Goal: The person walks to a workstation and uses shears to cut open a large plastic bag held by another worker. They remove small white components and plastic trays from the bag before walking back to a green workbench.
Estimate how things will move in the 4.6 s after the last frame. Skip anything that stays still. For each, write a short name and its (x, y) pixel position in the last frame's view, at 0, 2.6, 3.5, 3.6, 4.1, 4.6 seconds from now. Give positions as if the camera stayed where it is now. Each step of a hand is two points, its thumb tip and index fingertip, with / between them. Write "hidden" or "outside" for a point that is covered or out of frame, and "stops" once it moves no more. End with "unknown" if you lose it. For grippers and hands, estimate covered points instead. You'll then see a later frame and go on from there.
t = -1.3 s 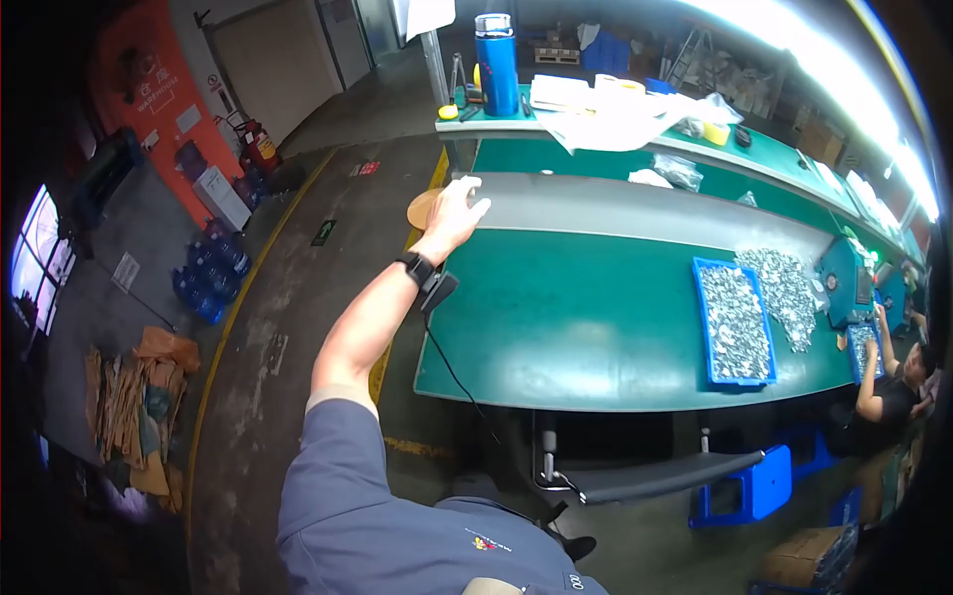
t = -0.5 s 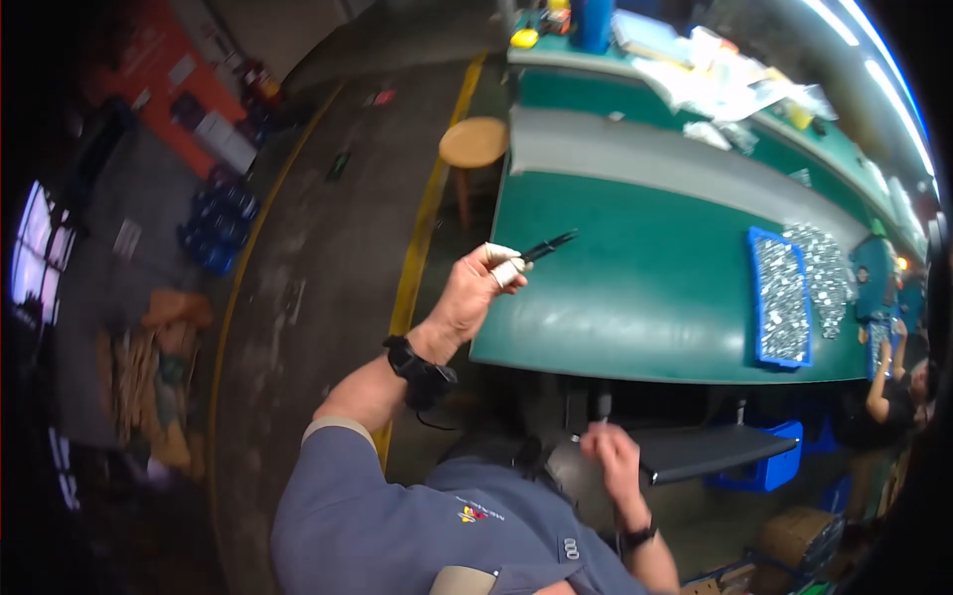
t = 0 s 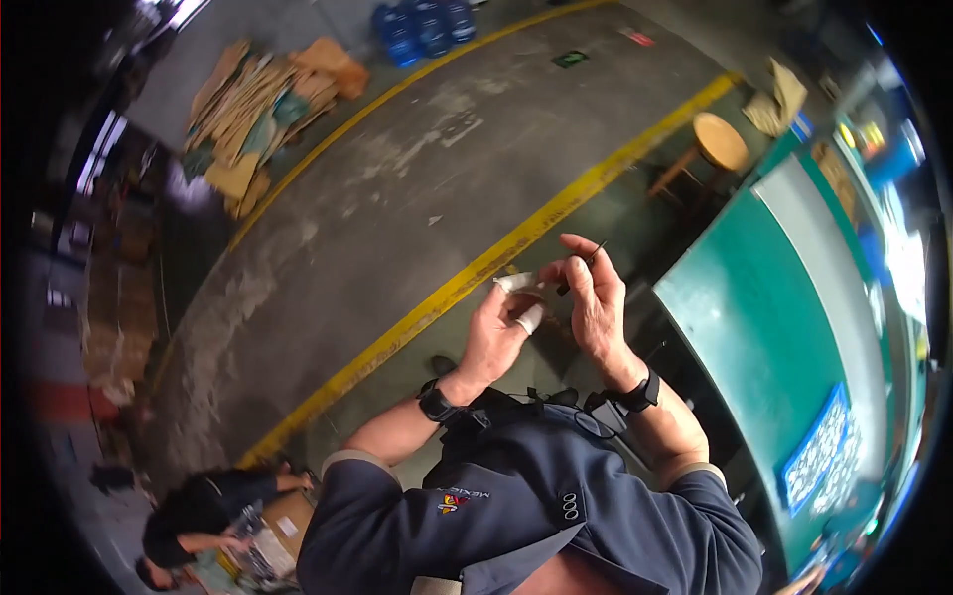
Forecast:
small black shears: (581, 269) hidden (139, 200) (135, 205) (130, 201) (118, 207)
left hand: (539, 310)/(537, 285) (176, 302)/(178, 305) (154, 273)/(154, 276) (151, 270)/(151, 273) (140, 255)/(141, 258) (136, 247)/(137, 247)
right hand: (575, 262)/(564, 242) (192, 207)/(193, 206) (140, 199)/(142, 202) (136, 203)/(138, 206) (131, 200)/(132, 203) (120, 206)/(120, 208)

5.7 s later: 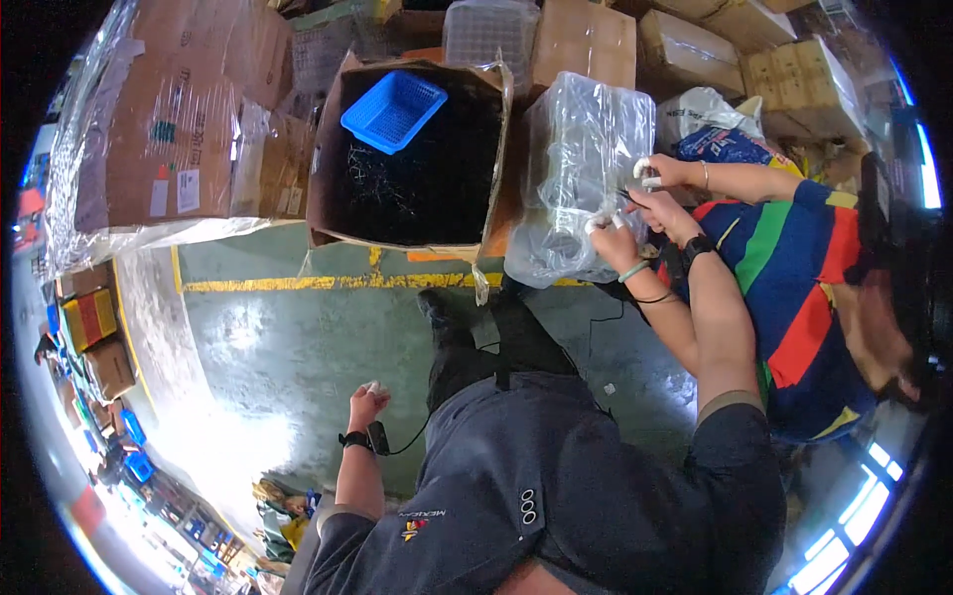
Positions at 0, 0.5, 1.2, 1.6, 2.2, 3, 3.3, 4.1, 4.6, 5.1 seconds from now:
small black shears: (630, 198) (613, 194) (550, 211) (517, 334) (589, 246) (580, 249) (581, 245) (582, 264) (599, 288) (592, 275)
large clear plastic bag of trays: (581, 176) (581, 176) (581, 176) (581, 176) (581, 176) (581, 176) (581, 176) (581, 176) (596, 208) (587, 217)
left hand: (375, 382)/(379, 383) (377, 384)/(380, 385) (370, 368)/(373, 367) (338, 358)/(341, 358) (330, 367)/(332, 369) (346, 375)/(349, 377) (349, 372)/(351, 372) (423, 297)/(425, 289) (580, 237)/(589, 219) (565, 236)/(568, 236)
right hand: (632, 190)/(631, 213) (619, 190)/(619, 210) (557, 210)/(558, 236) (523, 335)/(510, 350) (590, 252)/(568, 257) (586, 255)/(565, 263) (586, 248)/(566, 256) (591, 278)/(572, 284) (606, 289)/(584, 294) (596, 284)/(575, 291)

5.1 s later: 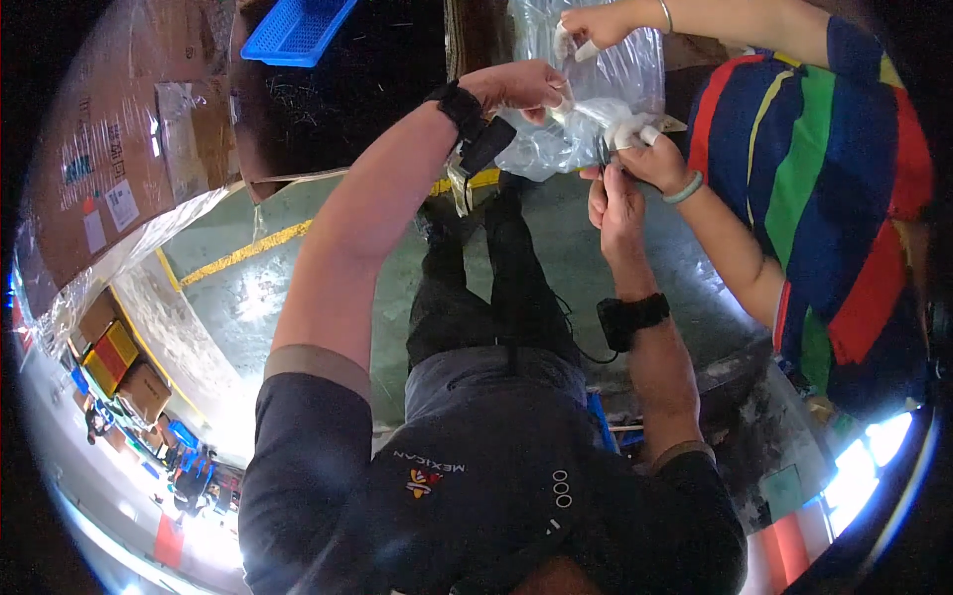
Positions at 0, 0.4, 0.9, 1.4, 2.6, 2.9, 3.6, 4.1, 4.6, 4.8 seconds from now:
small black shears: (605, 155) (587, 153) (580, 157) (560, 149) (587, 154) (589, 154) (604, 176) (583, 152) (571, 138) (572, 138)
left hand: (560, 109)/(563, 109) (538, 114)/(551, 111) (552, 122)/(564, 114) (543, 109)/(561, 92) (563, 113)/(576, 111) (571, 134)/(579, 122) (576, 116)/(567, 93) (559, 125)/(559, 99) (553, 125)/(550, 104) (549, 125)/(551, 103)
right hand: (613, 166)/(585, 178) (598, 163)/(572, 177) (590, 166)/(565, 181) (569, 158)/(543, 174) (598, 162)/(570, 175) (602, 163)/(573, 176) (615, 184)/(584, 191) (590, 164)/(566, 177) (576, 149)/(555, 162) (576, 149)/(555, 161)

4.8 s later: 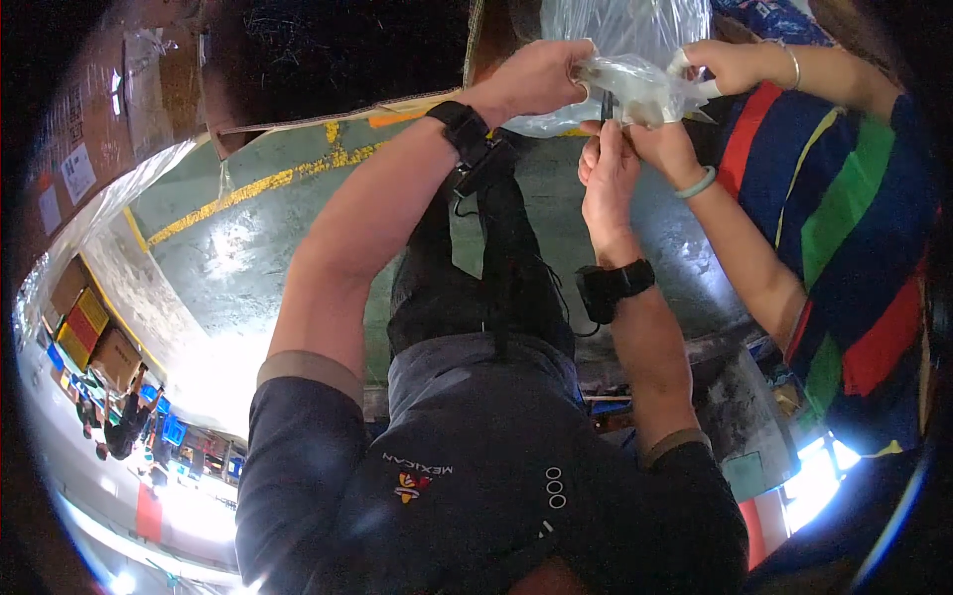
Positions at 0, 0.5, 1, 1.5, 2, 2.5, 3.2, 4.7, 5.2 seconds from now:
small black shears: (608, 109) (607, 103) (607, 121) (614, 139) (655, 195) (670, 186) (698, 197) (688, 182) (660, 152)
large clear plastic bag of trays: (619, 59) (607, 57) (608, 64) (606, 63) (595, 61) (596, 59) (600, 59) stops
left hand: (582, 89)/(587, 66) (570, 82)/(581, 66) (578, 79)/(580, 63) (562, 77)/(570, 56) (617, 127)/(604, 97) (601, 120)/(594, 107) (603, 128)/(593, 122) (625, 124)/(623, 129) (622, 134)/(612, 143)
right hand: (611, 122)/(583, 131) (614, 115)/(584, 123) (614, 133)/(584, 140) (625, 152)/(591, 159) (666, 199)/(633, 201) (684, 195)/(648, 196) (708, 205)/(675, 204) (697, 195)/(668, 197) (672, 164)/(649, 177)

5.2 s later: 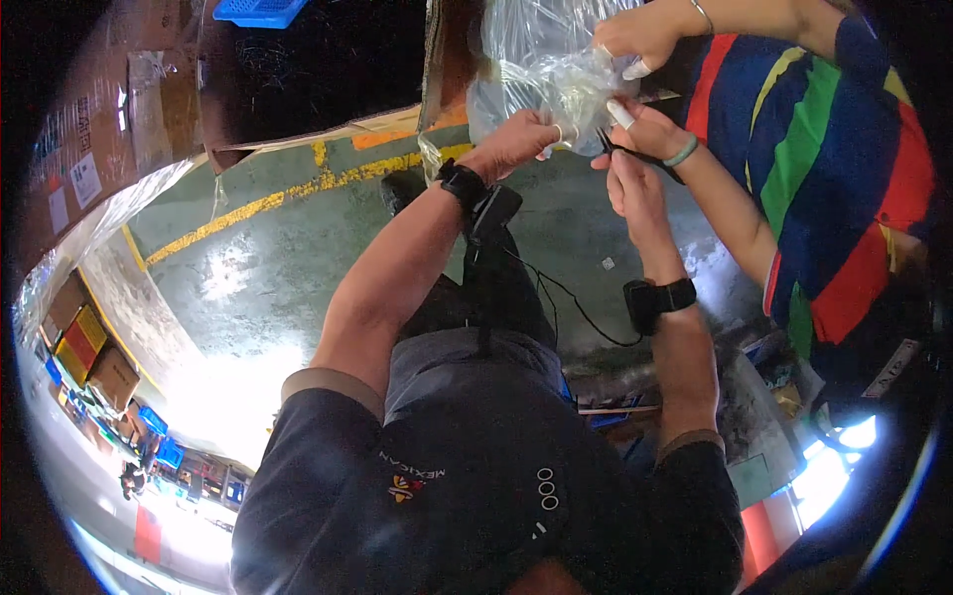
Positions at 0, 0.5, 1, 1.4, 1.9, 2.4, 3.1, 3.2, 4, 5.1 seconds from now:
small black shears: (608, 144) (603, 126) (603, 118) (600, 113) (620, 136) (605, 224) (625, 250) (623, 246) (589, 242) hidden
large clear plastic bag of trays: (551, 71) (549, 69) (550, 69) (546, 67) (542, 74) (559, 73) (558, 73) (554, 70) (559, 44) (527, 52)
left hand: (572, 133)/(566, 143) (572, 133)/(568, 143) (566, 132)/(565, 137) (563, 130)/(562, 137) (490, 148)/(499, 140) (508, 101)/(486, 78) (437, 193)/(445, 186) (440, 196)/(446, 188) (540, 118)/(533, 131) (497, 181)/(494, 183)
right hand: (620, 154)/(601, 170) (611, 133)/(596, 152) (612, 126)/(592, 143) (609, 112)/(583, 125) (628, 138)/(600, 152) (617, 213)/(590, 225) (635, 252)/(606, 261) (633, 249)/(604, 259) (599, 245)/(571, 259) (584, 189)/(573, 196)

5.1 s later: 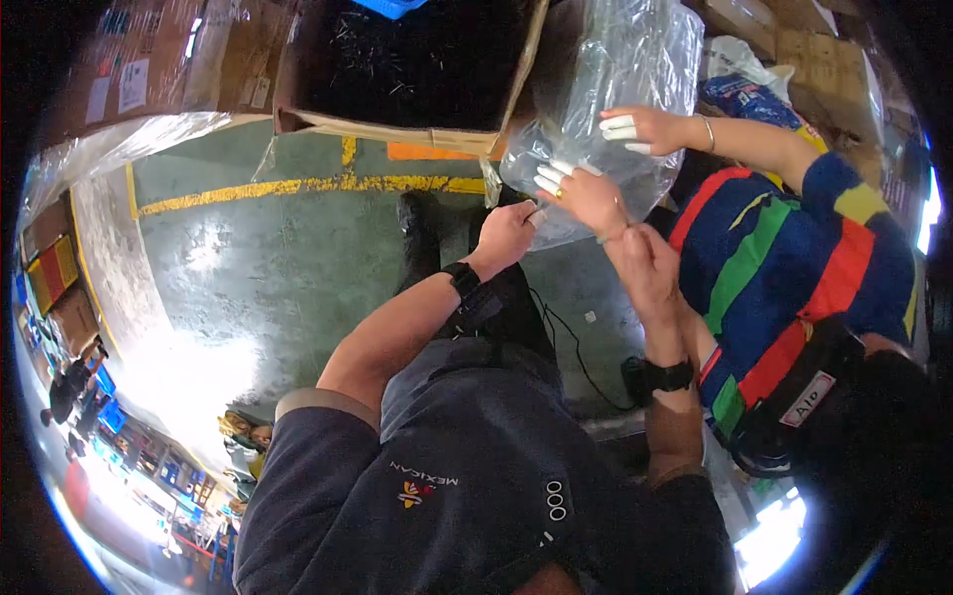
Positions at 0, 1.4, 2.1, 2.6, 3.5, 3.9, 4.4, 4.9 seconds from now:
small black shears: hidden (570, 246) (524, 334) (549, 325) (522, 323) (528, 281) (529, 273) (543, 223)
large clear plastic bag of trays: (603, 119) (579, 112) stops
left hand: (540, 218)/(535, 219) (489, 235)/(490, 237) (459, 259)/(461, 262) (466, 243)/(465, 250) (447, 248)/(448, 253) stops
right hand: (629, 236)/(616, 241) (571, 258)/(559, 266) (524, 341)/(520, 342) (549, 330)/(541, 335) (521, 325)/(515, 334) (532, 293)/(521, 302) (532, 286)/(522, 295) (546, 232)/(533, 246)

